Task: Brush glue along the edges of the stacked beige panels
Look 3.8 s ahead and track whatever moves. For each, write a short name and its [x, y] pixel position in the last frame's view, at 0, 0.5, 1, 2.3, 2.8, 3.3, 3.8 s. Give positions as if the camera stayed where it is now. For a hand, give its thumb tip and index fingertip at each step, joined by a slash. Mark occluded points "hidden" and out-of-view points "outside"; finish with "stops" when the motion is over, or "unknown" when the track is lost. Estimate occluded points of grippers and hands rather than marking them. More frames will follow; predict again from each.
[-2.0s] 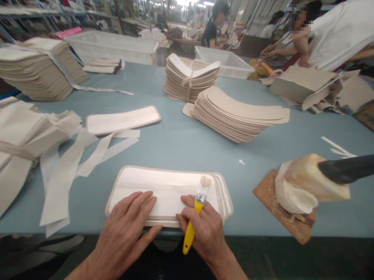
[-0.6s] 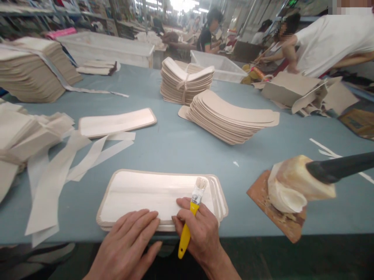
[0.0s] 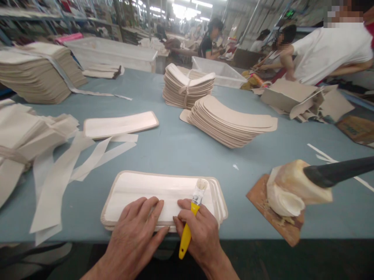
yellow-handled glue brush: [192, 215] [192, 215] [195, 215] [240, 226] hidden hidden [225, 220]
beige panel with white lining: [158, 199] [158, 199] [158, 199] [166, 197] [161, 202] [158, 201] [161, 194]
left hand: [162, 220]/[163, 203] [167, 223]/[167, 206] [169, 223]/[178, 208] [123, 214]/[120, 205] [104, 206]/[109, 200] [103, 213]/[111, 204] [163, 210]/[155, 217]
right hand: [179, 215]/[179, 221] [179, 214]/[178, 220] [183, 213]/[182, 219] [215, 217]/[215, 216] unknown

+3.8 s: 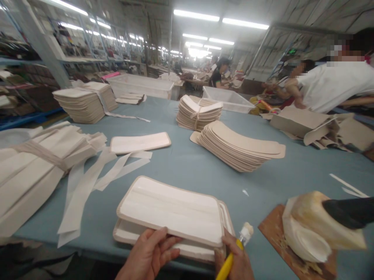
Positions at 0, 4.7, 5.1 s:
yellow-handled glue brush: [235, 251] hidden [199, 243]
beige panel with white lining: [171, 210] [143, 138] [143, 138]
left hand: [172, 227]/[164, 234] [134, 168]/[134, 165] [120, 221]/[115, 233]

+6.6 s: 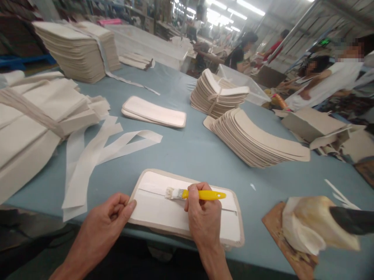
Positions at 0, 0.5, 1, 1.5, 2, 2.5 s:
yellow-handled glue brush: [196, 194] [254, 209] [238, 212] [169, 192] [163, 197] [162, 204]
right hand: [192, 183]/[189, 196] [251, 199]/[248, 212] [228, 198]/[222, 211] [165, 181]/[162, 194] [156, 187]/[154, 200] [153, 199]/[152, 207]

